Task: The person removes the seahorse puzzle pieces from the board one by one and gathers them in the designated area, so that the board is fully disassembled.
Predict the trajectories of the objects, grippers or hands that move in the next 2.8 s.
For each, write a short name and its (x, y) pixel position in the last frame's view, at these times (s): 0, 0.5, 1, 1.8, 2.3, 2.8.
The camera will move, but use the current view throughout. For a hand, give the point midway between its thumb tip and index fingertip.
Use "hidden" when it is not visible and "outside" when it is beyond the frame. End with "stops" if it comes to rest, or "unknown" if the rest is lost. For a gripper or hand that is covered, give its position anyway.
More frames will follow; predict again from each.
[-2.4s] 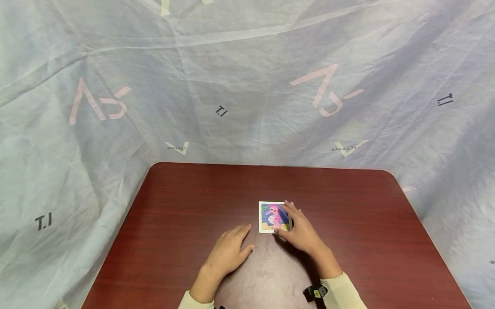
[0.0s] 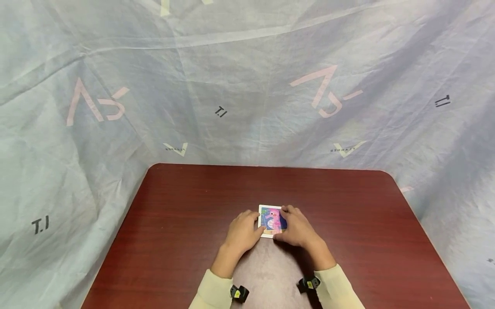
left hand: (264, 222) (266, 214) stops

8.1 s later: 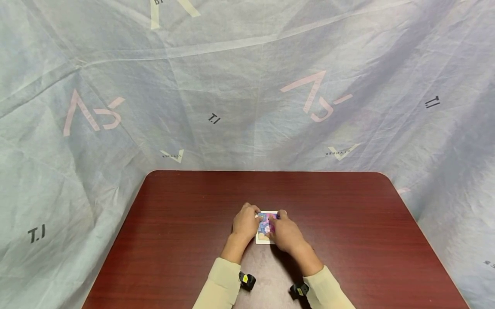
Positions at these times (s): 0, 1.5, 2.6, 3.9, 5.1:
blue-green corner puzzle piece: (263, 216) (264, 214) (250, 216) (240, 218) (225, 217)
left hand: (264, 216) (264, 213) (251, 213) (240, 220) (225, 218)

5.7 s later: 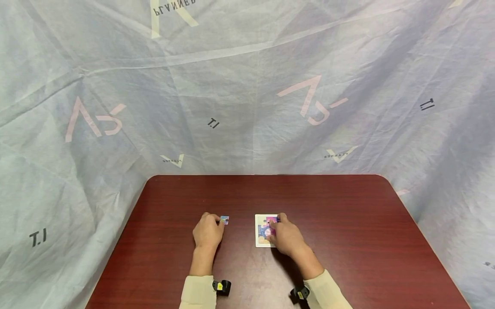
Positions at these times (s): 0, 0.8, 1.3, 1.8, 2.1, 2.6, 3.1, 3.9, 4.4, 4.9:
left hand: (223, 221) (236, 222) (259, 226) (263, 229) stops

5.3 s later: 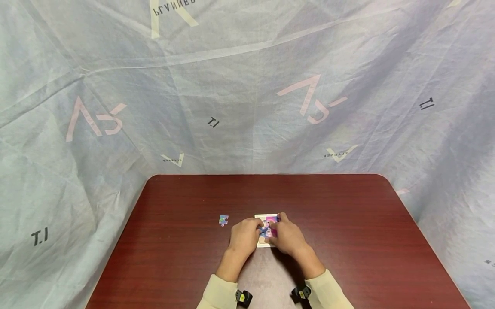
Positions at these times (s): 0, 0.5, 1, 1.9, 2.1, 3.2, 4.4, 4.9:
blue and pink edge puzzle piece: (263, 230) (262, 229) (262, 229) (254, 229) (252, 228) (242, 227) (226, 229) (223, 227)
left hand: (264, 228) (263, 227) (262, 228) (257, 224) (254, 225) (242, 226) (226, 225) (222, 224)

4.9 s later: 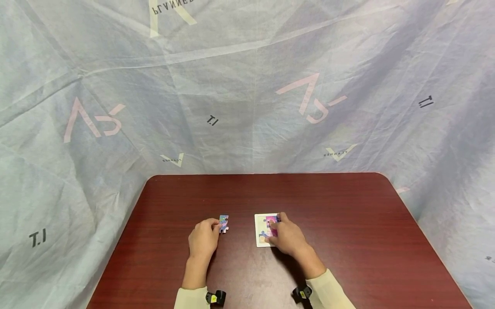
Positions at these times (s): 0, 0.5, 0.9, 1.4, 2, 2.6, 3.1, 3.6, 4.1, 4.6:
left hand: (222, 224) (222, 223) (222, 223) (224, 223) (244, 225) (255, 231) (261, 235) (265, 237) stops

